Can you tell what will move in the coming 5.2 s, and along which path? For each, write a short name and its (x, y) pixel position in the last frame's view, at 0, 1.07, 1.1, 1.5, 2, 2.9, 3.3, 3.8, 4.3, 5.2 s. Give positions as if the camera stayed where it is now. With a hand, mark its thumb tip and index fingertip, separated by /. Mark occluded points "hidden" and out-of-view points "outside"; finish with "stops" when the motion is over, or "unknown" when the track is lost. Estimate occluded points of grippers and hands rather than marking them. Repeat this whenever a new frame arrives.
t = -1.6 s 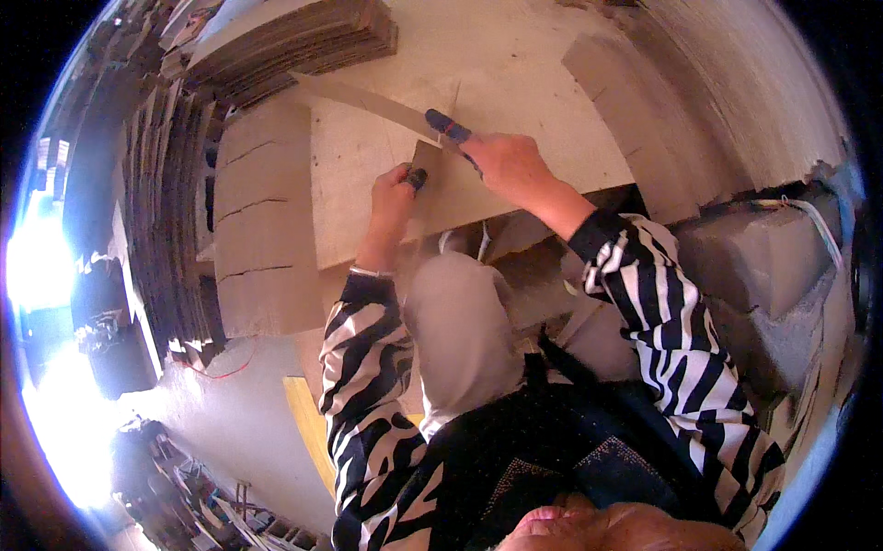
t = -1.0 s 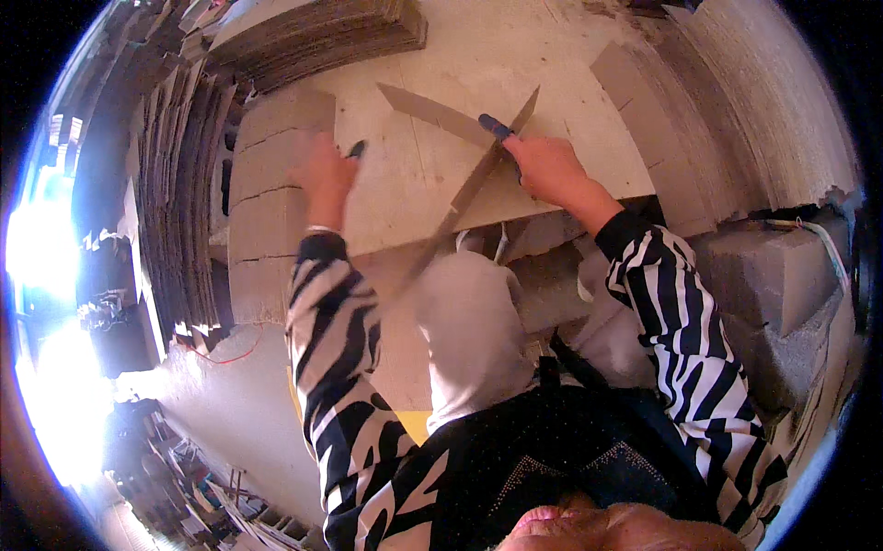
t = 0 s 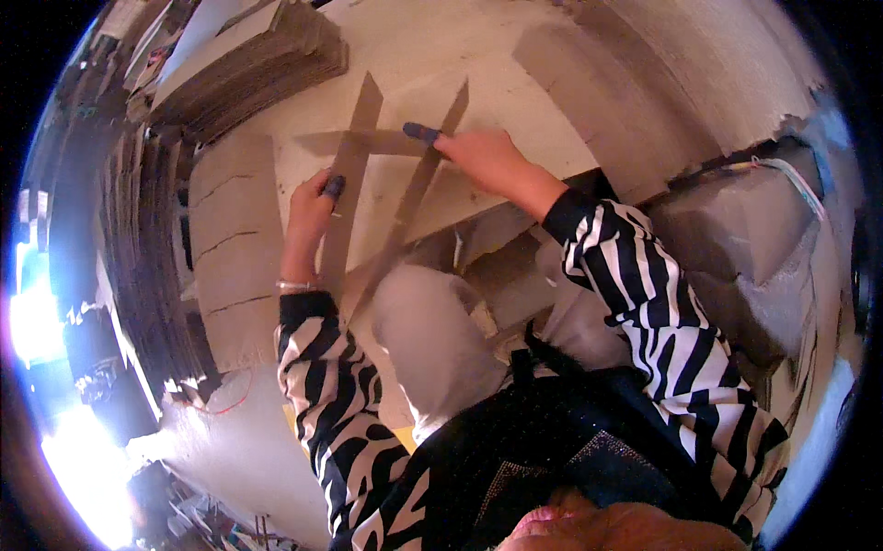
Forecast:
short slotted cardboard strip: (392, 142) (482, 66) (475, 70) (456, 76) (456, 76) (456, 76) (456, 76) hidden hidden hidden
long slotted cardboard strip: (408, 207) (407, 211) (392, 224) (424, 172) stops
long slotted cardboard strip: (345, 186) (366, 167) (357, 177) (335, 189) (351, 141) (370, 136) (382, 116) (362, 144) stops
short slotted cardboard strip: (568, 103) (378, 123) (365, 135) (358, 176) (356, 180) (371, 214) stops
short slotted cardboard strip: hidden hidden hidden hidden hidden hidden (603, 62) (432, 93) (420, 84) (408, 118)
short slotted cardboard strip: hidden hidden hidden hidden hidden hidden hidden (462, 31) (464, 42) (467, 68)
left hand: (337, 181)/(338, 166) (343, 207)/(336, 187) (340, 203)/(335, 183) (321, 202)/(315, 196) (332, 198)/(322, 184) (331, 199)/(312, 186) (356, 161)/(346, 149) (339, 177)/(333, 156) stops
right hand: (466, 159)/(442, 143) (460, 143)/(465, 123) (444, 153)/(449, 133) (451, 171)/(441, 157) (429, 173)/(409, 161) (489, 164)/(479, 129) (636, 128)/(641, 107) (501, 73)/(508, 58) (487, 86)/(496, 74) (487, 134)/(471, 121)

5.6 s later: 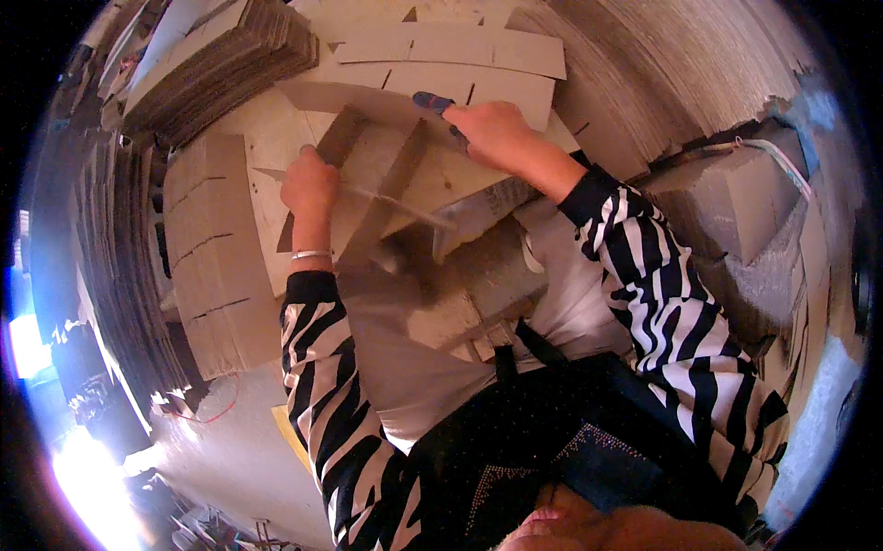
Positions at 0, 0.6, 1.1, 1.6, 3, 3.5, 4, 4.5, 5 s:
long slotted cardboard strip: (341, 134) (352, 123) (356, 135) (356, 135) (388, 141) hidden hidden hidden hidden
short slotted cardboard strip: (386, 105) (397, 112) (407, 128) (407, 128) hidden hidden hidden hidden hidden
short slotted cardboard strip: (453, 47) (453, 47) (467, 51) (455, 55) (528, 55) (566, 47) (492, 29) (452, 58) (441, 72)
short slotted cardboard strip: (441, 81) (441, 81) (441, 81) (441, 81) (514, 70) (537, 65) (546, 61) (554, 57) (554, 57)
left hand: (320, 166)/(314, 163) (344, 137)/(336, 134) (327, 156)/(311, 132) (308, 166)/(283, 148) (404, 170)/(387, 138) unknown
right hand: (469, 133)/(450, 117) (482, 145)/(464, 129) (540, 67)/(542, 49) (535, 91)/(532, 73) (575, 93)/(578, 77) (627, 83)/(629, 58) (583, 79)/(578, 50) (543, 91)/(544, 80) (531, 103)/(525, 86)

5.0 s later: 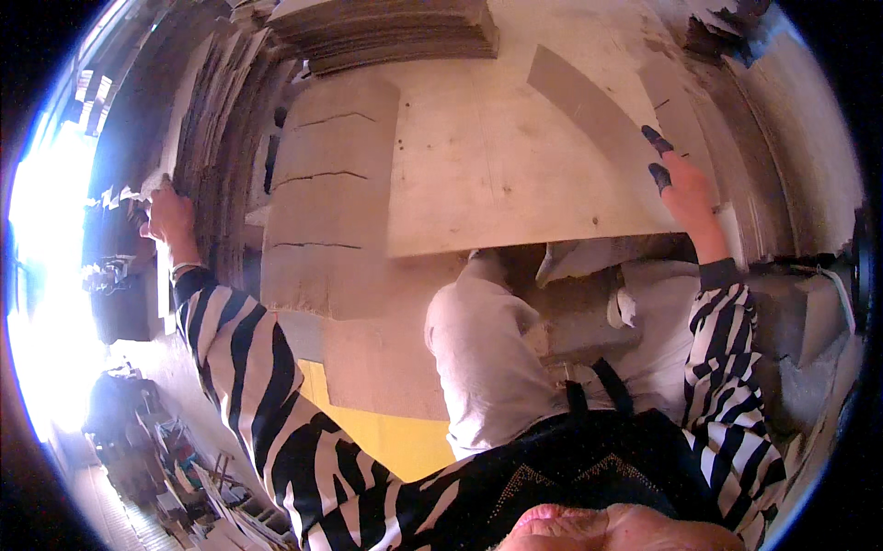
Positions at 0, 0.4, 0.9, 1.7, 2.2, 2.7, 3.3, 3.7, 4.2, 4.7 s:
short slotted cardboard strip: (607, 121) (582, 132) (512, 106) (524, 129) (539, 140) (510, 134) (539, 146) (578, 144) (595, 118) (617, 117)
short slotted cardboard strip: (676, 124) (676, 124) (676, 124) (676, 124) (676, 124) (676, 124) (676, 124) (676, 124) (674, 105) (575, 174)
long slotted cardboard strip: (328, 200) (327, 191) (394, 188) (525, 202) (536, 223) (533, 217) (543, 213) (551, 204) (559, 178) (521, 207)
long slotted cardboard strip: hidden hidden hidden (346, 191) (346, 191) (431, 190) (491, 169) (511, 181) (524, 158) (492, 169)
left hand: (179, 199)/(166, 179) (373, 158)/(357, 138) (420, 172)/(420, 163) (523, 189)/(523, 187) (382, 159)/(368, 143) (435, 169)/(438, 166) (488, 165)/(485, 158) (439, 245)/(421, 213) (474, 215)/(450, 190) (465, 186)/(459, 176)
right hand: (664, 175)/(664, 159) (643, 194)/(634, 176) (593, 181)/(583, 166) (601, 183)/(589, 168) (601, 190)/(590, 168) (580, 184)/(568, 169) (597, 190)/(576, 166) (663, 166)/(667, 141) (704, 147)/(705, 129) (602, 191)/(599, 163)

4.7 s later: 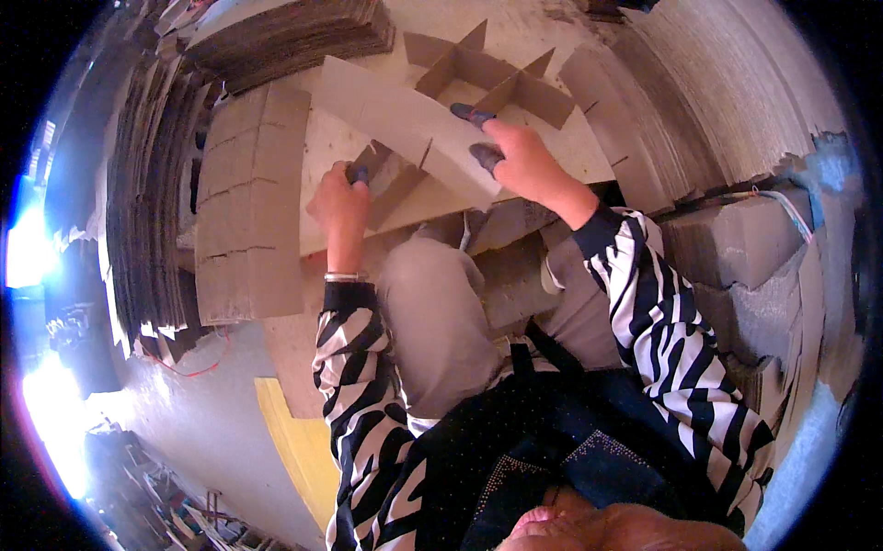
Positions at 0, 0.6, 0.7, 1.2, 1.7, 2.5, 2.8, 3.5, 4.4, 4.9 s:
short slotted cardboard strip: (490, 74) (496, 68) (496, 68) (496, 68) (496, 68) (461, 74) (478, 73) (483, 74) (487, 87) (469, 78)
short slotted cardboard strip: (407, 127) (401, 139) (404, 145) (409, 145) (399, 159) (375, 177) (394, 177) (403, 185) (393, 199) hidden
long slotted cardboard strip: (403, 186) (465, 124) (465, 124) (464, 129) (468, 133) (427, 149) (417, 179) (450, 157) (453, 168) (464, 162)
long slotted cardboard strip: (375, 156) (405, 105) (402, 105) (405, 110) (405, 110) (372, 117) (367, 135) (389, 122) (384, 130) (432, 139)
short slotted cardboard strip: hidden hidden hidden (612, 126) (612, 126) (578, 54) (408, 104) (442, 105) (438, 128) (455, 119)
short slotted cardboard strip: hidden hidden hidden hidden hidden hidden hidden (613, 122) (613, 122) (507, 101)
left hand: (354, 179)/(348, 170) (356, 147)/(348, 141) (378, 158)/(368, 149) (404, 197)/(405, 187) (408, 207)/(407, 198) (331, 152)/(324, 147) (353, 150)/(342, 131) (365, 146)/(359, 137) (351, 148)/(327, 130) (435, 177)/(410, 161)
right hand: (484, 152)/(477, 124) (465, 161)/(455, 148) (460, 173)/(449, 160) (490, 181)/(475, 169) (485, 202)/(473, 192) (611, 120)/(612, 100) (461, 122)/(458, 99) (498, 135)/(486, 112) (649, 185)/(656, 151) (528, 136)/(531, 120)

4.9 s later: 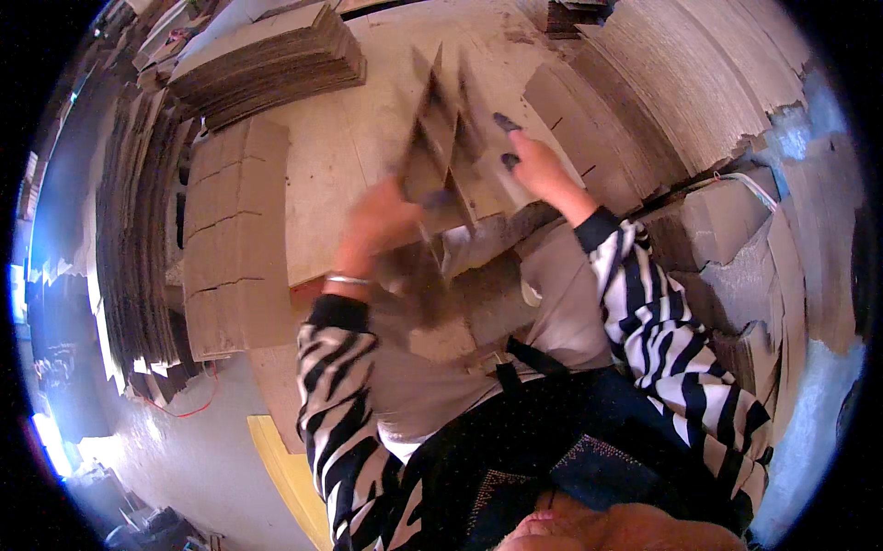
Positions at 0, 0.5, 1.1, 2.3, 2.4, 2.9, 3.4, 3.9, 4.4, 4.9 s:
long slotted cardboard strip: (418, 165) (293, 177) (83, 229) hidden hidden hidden hidden hidden hidden hidden
short slotted cardboard strip: (486, 124) (511, 113) (491, 118) (333, 115) (330, 116) (347, 143) (370, 164) (360, 151) (357, 152) (376, 160)
long slotted cardboard strip: hidden hidden (225, 243) (235, 232) (235, 235) (363, 212) (397, 229) (386, 238) (388, 228) (393, 233)
long slotted cardboard strip: hidden hidden hidden hidden hidden (221, 247) (221, 247) (235, 239) (300, 207) (335, 194)
left hand: (422, 202)/(396, 188) (279, 222)/(278, 204) (91, 258)/(88, 242) (257, 208)/(256, 203) (257, 212)/(255, 207) (363, 213)/(369, 208) (362, 206)/(357, 200) (264, 219)/(257, 212) (301, 195)/(310, 192) (327, 199)/(324, 179)
right hand: (508, 156)/(510, 141) (540, 151)/(543, 126) (537, 164)/(538, 136) (422, 161)/(411, 153) (419, 164)/(407, 156) (423, 174)/(414, 167) (440, 183)/(425, 167) (443, 184)/(417, 165) (436, 180)/(420, 170) (440, 174)/(426, 167)

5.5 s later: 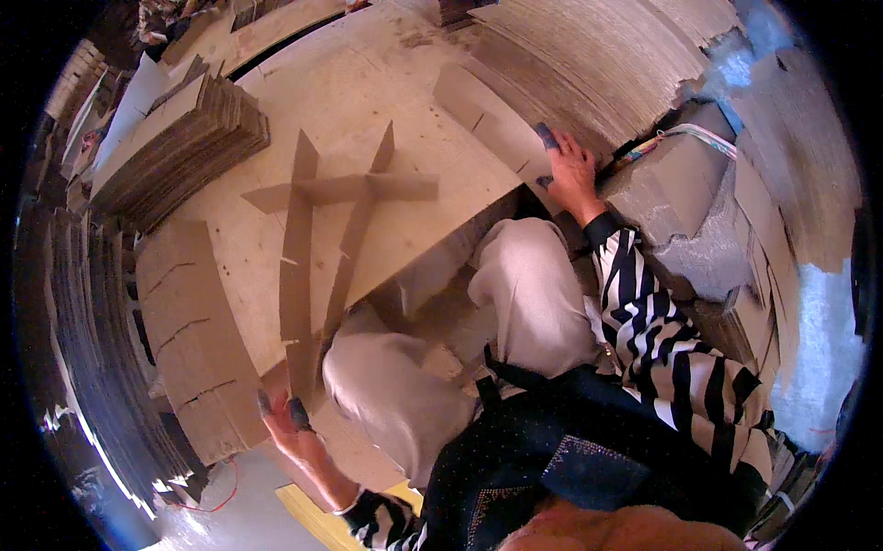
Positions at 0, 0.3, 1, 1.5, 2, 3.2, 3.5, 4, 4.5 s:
short slotted cardboard strip: (341, 189) (326, 168) (315, 167) (247, 186) stops
long slotted cardboard strip: (348, 252) (325, 253) (301, 287) (300, 259) (300, 259) (320, 257) (312, 254) stops
long slotted cardboard strip: (295, 259) (280, 253) (258, 276) (266, 239) (264, 254) (270, 218) (270, 211) (277, 234) (279, 227)
short slotted cardboard strip: (494, 127) (442, 59) (258, 213) (269, 204) (260, 233) (270, 284) stops
short slotted cardboard strip: hidden hidden hidden (241, 209) (241, 209) (241, 209) (262, 183) (260, 202) (273, 212)
left hand: (294, 406)/(266, 391) (282, 345)/(265, 333) (254, 309)/(231, 302) (249, 295)/(242, 291) (246, 287)/(239, 284) (301, 306)/(299, 294) (267, 234)/(252, 225) (270, 262)/(262, 254) (272, 256)/(264, 250)
right hand: (542, 167)/(542, 139) (506, 114)/(506, 98) (316, 208)/(310, 185) (318, 200)/(308, 179) (327, 193)/(300, 185) (352, 217)/(333, 206) (359, 149)/(348, 131) (351, 175)/(337, 158) (369, 208)/(351, 201)

